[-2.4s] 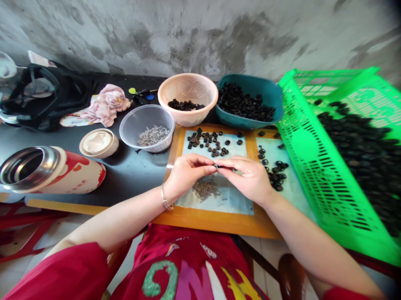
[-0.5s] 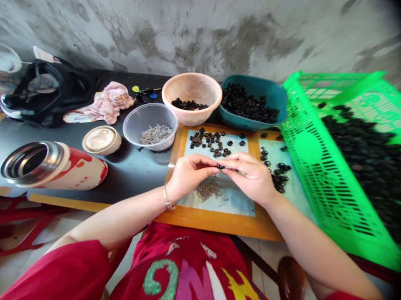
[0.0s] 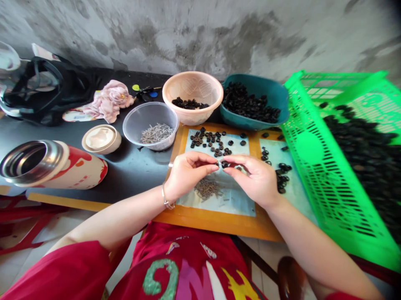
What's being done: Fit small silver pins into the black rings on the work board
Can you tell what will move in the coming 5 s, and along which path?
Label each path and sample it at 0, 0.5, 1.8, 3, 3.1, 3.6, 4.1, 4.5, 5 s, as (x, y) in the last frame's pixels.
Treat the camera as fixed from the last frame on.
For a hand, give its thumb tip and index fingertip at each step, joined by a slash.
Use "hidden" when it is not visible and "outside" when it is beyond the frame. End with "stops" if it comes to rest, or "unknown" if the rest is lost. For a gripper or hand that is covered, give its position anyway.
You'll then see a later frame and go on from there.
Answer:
black plastic ring: (224, 164) (223, 166) (222, 169) (219, 176) (219, 176) (223, 177) (224, 174) stops
left hand: (221, 168)/(216, 162) (222, 169)/(217, 163) (220, 168)/(217, 163) (222, 173)/(217, 159) (222, 174)/(217, 161) (223, 174)/(218, 168) (230, 188)/(227, 166) (228, 187)/(228, 165) (229, 183)/(228, 167)
right hand: (225, 168)/(223, 159) (224, 169)/(222, 161) (221, 172)/(220, 165) (216, 182)/(212, 170) (216, 181)/(213, 173) (218, 181)/(218, 173) (223, 177)/(219, 173) stops

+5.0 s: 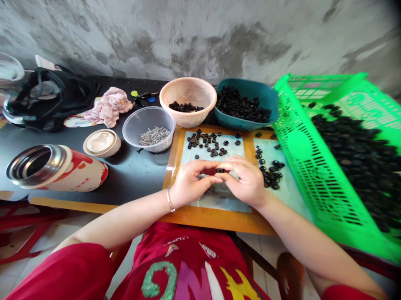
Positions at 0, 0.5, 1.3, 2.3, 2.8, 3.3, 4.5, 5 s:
left hand: (224, 180)/(223, 165) (221, 172)/(219, 172) (206, 163)/(208, 154) (208, 166)/(213, 163) (210, 169)/(213, 166) (211, 170)/(215, 166) (212, 163)/(211, 155) (213, 164)/(212, 157)
right hand: (217, 173)/(216, 171) (216, 178)/(213, 162) (374, 116)/(318, 120) (215, 167)/(216, 168) (216, 167)/(217, 168) (214, 167)/(215, 169) (233, 170)/(231, 166) (249, 167)/(250, 167)

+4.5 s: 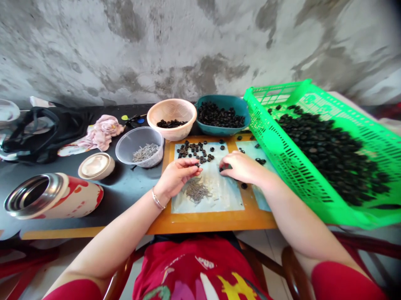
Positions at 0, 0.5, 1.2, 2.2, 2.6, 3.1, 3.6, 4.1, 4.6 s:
black plastic ring: hidden hidden (206, 168) (204, 172) (204, 173) (203, 172) (204, 178) (205, 181) (205, 184)
left hand: (199, 168)/(198, 162) (200, 169)/(199, 163) (202, 171)/(199, 165) (204, 176)/(202, 169) (204, 177)/(203, 170) (202, 172)/(199, 168) (203, 175)/(202, 174) (206, 177)/(204, 179) (210, 179)/(203, 183)
right hand: (222, 173)/(220, 169) (235, 167)/(236, 167) (207, 171)/(206, 165) (207, 176)/(205, 171) (206, 177)/(204, 171) (203, 178)/(202, 170) (203, 181)/(205, 176) (204, 184)/(205, 178) (204, 188)/(201, 183)

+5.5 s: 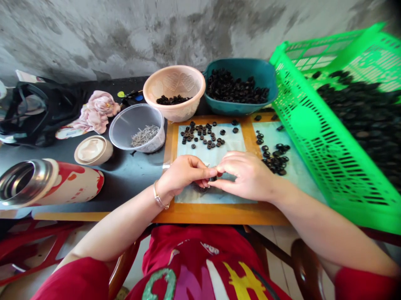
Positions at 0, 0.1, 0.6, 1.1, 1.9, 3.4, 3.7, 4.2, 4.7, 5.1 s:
black plastic ring: (213, 178) (213, 178) (218, 169) (217, 172) (218, 170) (217, 165) (216, 162) (213, 161) (214, 166) (214, 160)
left hand: (221, 172)/(210, 177) (221, 172)/(209, 177) (222, 185)/(220, 160) (225, 186)/(225, 171) (223, 182)/(221, 165) (218, 167)/(218, 163) (215, 164)/(218, 160) (214, 167)/(207, 159) (213, 167)/(213, 166) (212, 161)/(217, 162)
right hand: (210, 181)/(219, 179) (210, 179)/(220, 178) (216, 173)/(219, 171) (213, 178)/(220, 175) (216, 174)/(218, 170) (213, 170)/(208, 159) (213, 168)/(209, 158) (216, 163)/(214, 158) (216, 166)/(215, 165) (211, 169)/(212, 155)

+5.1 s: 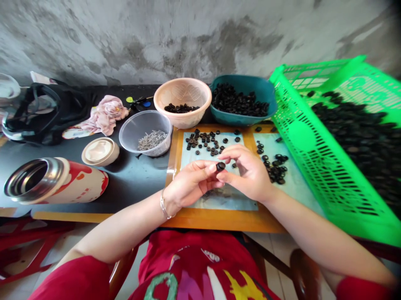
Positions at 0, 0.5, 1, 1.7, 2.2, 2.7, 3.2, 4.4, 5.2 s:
black plastic ring: (221, 166) (223, 172) (227, 172) (306, 119) hidden hidden hidden hidden hidden
small black plastic insert: hidden hidden hidden hidden (201, 160) (206, 161) (209, 164) (210, 162) (212, 162)
small silver pin: hidden hidden hidden hidden hidden hidden (215, 161) (204, 161) hidden
left hand: (219, 167)/(223, 168) (222, 172)/(222, 178) (223, 171)/(226, 176) (199, 150)/(199, 148) (203, 163)/(208, 160) (206, 165)/(209, 161) (209, 167)/(214, 164) (217, 166)/(211, 158) (216, 165)/(213, 159)
right hand: (217, 174)/(219, 161) (217, 184)/(216, 170) (222, 177)/(221, 174) (319, 124)/(305, 116) (215, 169)/(214, 168) (216, 165)/(216, 166) (217, 164)/(217, 160) (259, 155)/(267, 157) (224, 163)/(223, 161)

